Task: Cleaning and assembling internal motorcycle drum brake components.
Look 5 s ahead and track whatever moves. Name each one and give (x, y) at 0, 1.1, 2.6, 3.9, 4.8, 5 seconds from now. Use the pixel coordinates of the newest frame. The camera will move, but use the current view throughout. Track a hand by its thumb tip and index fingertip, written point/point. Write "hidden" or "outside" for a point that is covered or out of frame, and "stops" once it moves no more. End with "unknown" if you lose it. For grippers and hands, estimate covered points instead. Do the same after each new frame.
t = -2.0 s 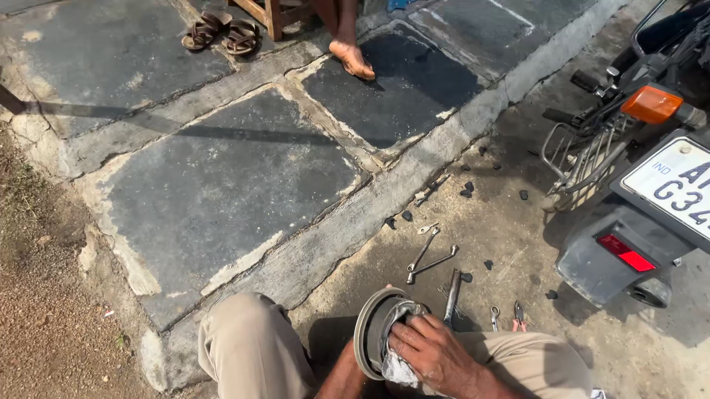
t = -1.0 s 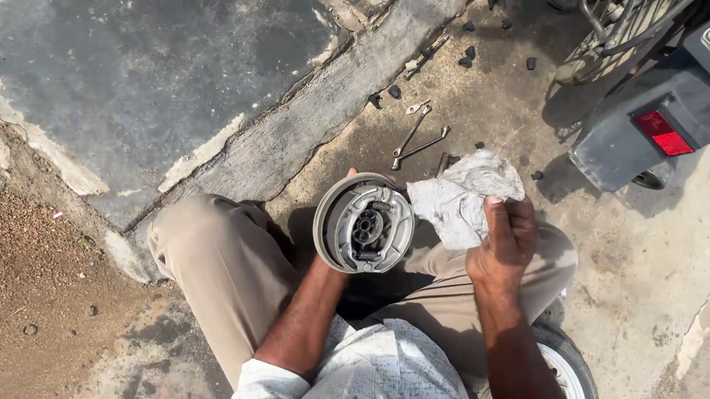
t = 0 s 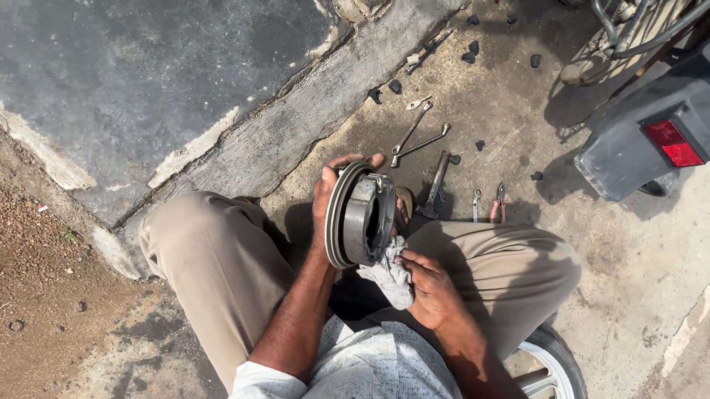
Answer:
round metal drum brake panel: (361, 216) (376, 214) (362, 182) (380, 148) (375, 145) (375, 145)
dirty white rag: (389, 274) (488, 190) (403, 228) (382, 187) (390, 161) (392, 167)
left hand: (326, 168)/(362, 160) (349, 173)/(360, 174) (377, 169)/(355, 158) (386, 169)/(374, 137) (385, 163)/(381, 141) (386, 162)/(381, 142)
right hand: (414, 264)/(403, 253) (539, 208)/(529, 195) (409, 229)/(407, 222) (415, 200)/(411, 183) (394, 159)/(400, 152) (396, 157)/(400, 154)

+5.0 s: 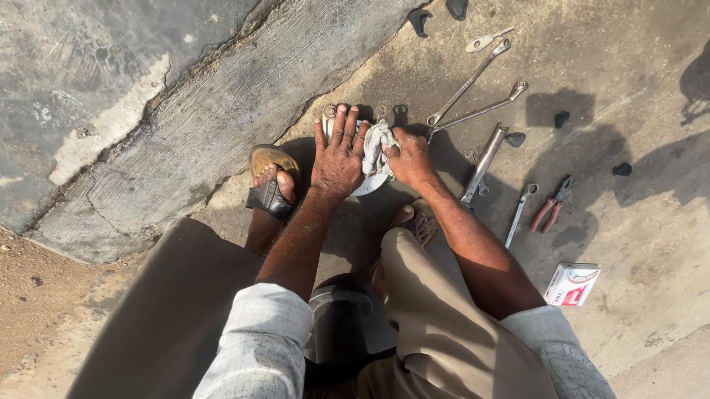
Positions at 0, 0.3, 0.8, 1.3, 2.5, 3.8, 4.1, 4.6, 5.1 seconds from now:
dirty white rag: (378, 149) (420, 162) (361, 208) stops
small open-ended spanner: (476, 172) (476, 172) (476, 172) (476, 172) (386, 166) (369, 173) (372, 172) (368, 172) (373, 168)
left hand: (367, 159)/(364, 122) (370, 168)/(358, 122) (345, 185)/(340, 146) (366, 164)/(353, 142) (356, 173)/(355, 135) (378, 156)/(359, 136) (380, 158)/(362, 124) (375, 162)/(358, 136) (367, 155)/(359, 138)
right hand: (386, 146)/(393, 137) (415, 173)/(423, 164) (471, 170)/(475, 161) (468, 180)/(473, 162) (391, 183)/(397, 180) (368, 192)/(375, 186) (375, 180)/(369, 191) (374, 173)/(368, 185) (380, 172)/(375, 161)

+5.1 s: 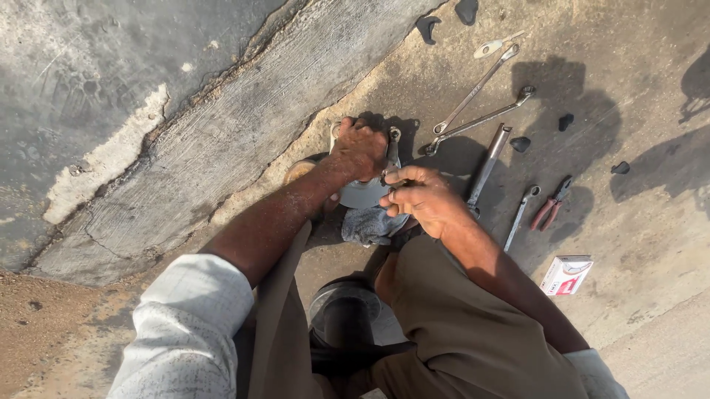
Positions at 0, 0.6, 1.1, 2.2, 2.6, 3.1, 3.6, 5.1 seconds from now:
small open-ended spanner: (390, 191) (391, 184) (392, 179) (412, 175) (420, 173) (410, 178) (401, 183) (391, 182)
left hand: (380, 165)/(372, 145) (363, 177)/(366, 148) (371, 181)/(368, 172) (362, 185)/(367, 169) (372, 186)/(368, 173) (372, 180)/(369, 166) (367, 177)/(366, 167) (364, 184)/(363, 175)
right hand: (394, 189)/(389, 176) (375, 131)/(380, 117) (403, 193)/(410, 184) (373, 132)/(379, 120) (438, 176)/(444, 163) (418, 165)/(422, 152) (408, 196)/(408, 185) (391, 202)/(396, 189)

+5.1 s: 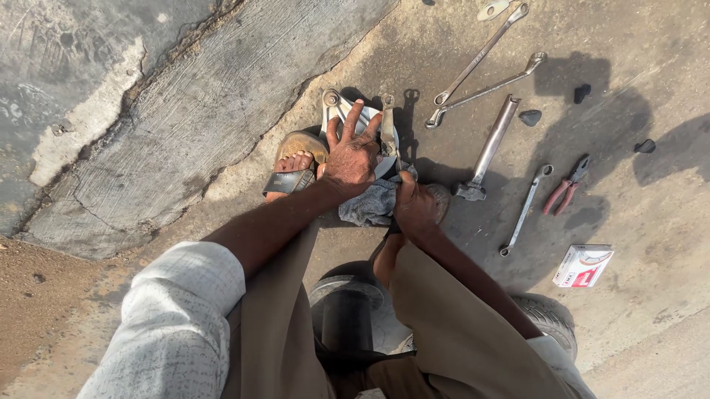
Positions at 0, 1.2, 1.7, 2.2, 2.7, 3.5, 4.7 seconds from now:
right hand: (400, 185)/(404, 172) (397, 177)/(405, 159) (408, 148)/(411, 148) (398, 187)/(404, 161) (408, 169)/(410, 160) (397, 183)/(402, 175) (409, 176)/(410, 160)

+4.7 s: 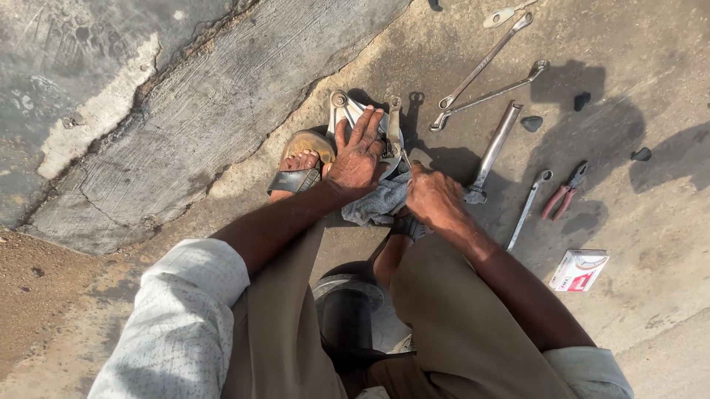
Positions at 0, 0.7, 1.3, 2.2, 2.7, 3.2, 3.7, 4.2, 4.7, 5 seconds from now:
small open-ended spanner: (407, 161) (404, 166) (422, 146) (423, 146) (420, 146) (421, 143) (423, 143) (422, 143) (441, 140) (440, 159)
small metal bolt: hidden hidden hidden hidden hidden hidden hidden (399, 153) (413, 150) (409, 162)
left hand: (384, 170)/(378, 152) (386, 162)/(376, 158) (383, 164)/(378, 154) (381, 166)/(377, 157) (384, 166)/(379, 153) (383, 166)/(379, 153) (382, 166)/(378, 152) (380, 162)/(377, 153) (378, 165)/(376, 154) (393, 175)/(388, 164)
right hand: (415, 183)/(416, 167) (405, 184)/(410, 179) (403, 147)/(403, 157) (406, 156)/(404, 154) (406, 155)/(405, 156) (407, 154)/(406, 155) (405, 156)/(405, 153) (404, 155)/(404, 153) (423, 155)/(422, 147) (423, 168)/(422, 159)

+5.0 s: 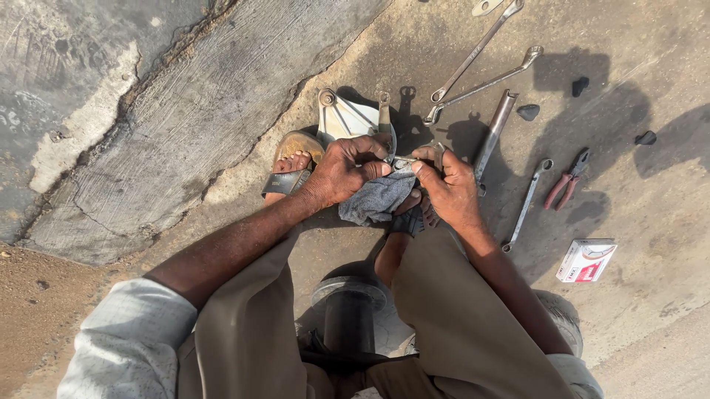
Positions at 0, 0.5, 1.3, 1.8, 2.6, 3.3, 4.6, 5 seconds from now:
dirty white rag: (376, 197) (376, 197) (376, 197) (376, 197) (393, 198) (387, 190) (359, 150) (364, 202)
small open-ended spanner: (436, 155) (412, 169) (427, 161) (427, 160) hidden hidden hidden hidden
left hand: (387, 173)/(383, 163) (388, 173)/(382, 165) (393, 177)/(385, 168) (393, 178)/(396, 165) (378, 210)/(386, 199) (357, 221)/(358, 210) (355, 127)/(343, 103) (351, 130)/(342, 114)
right hand: (418, 165)/(418, 156) (410, 172)/(409, 162) (415, 164)/(417, 176) (415, 160)/(411, 176) (400, 212)/(398, 190) (394, 190)/(399, 187) (374, 170)/(377, 143) (383, 196)/(393, 189)

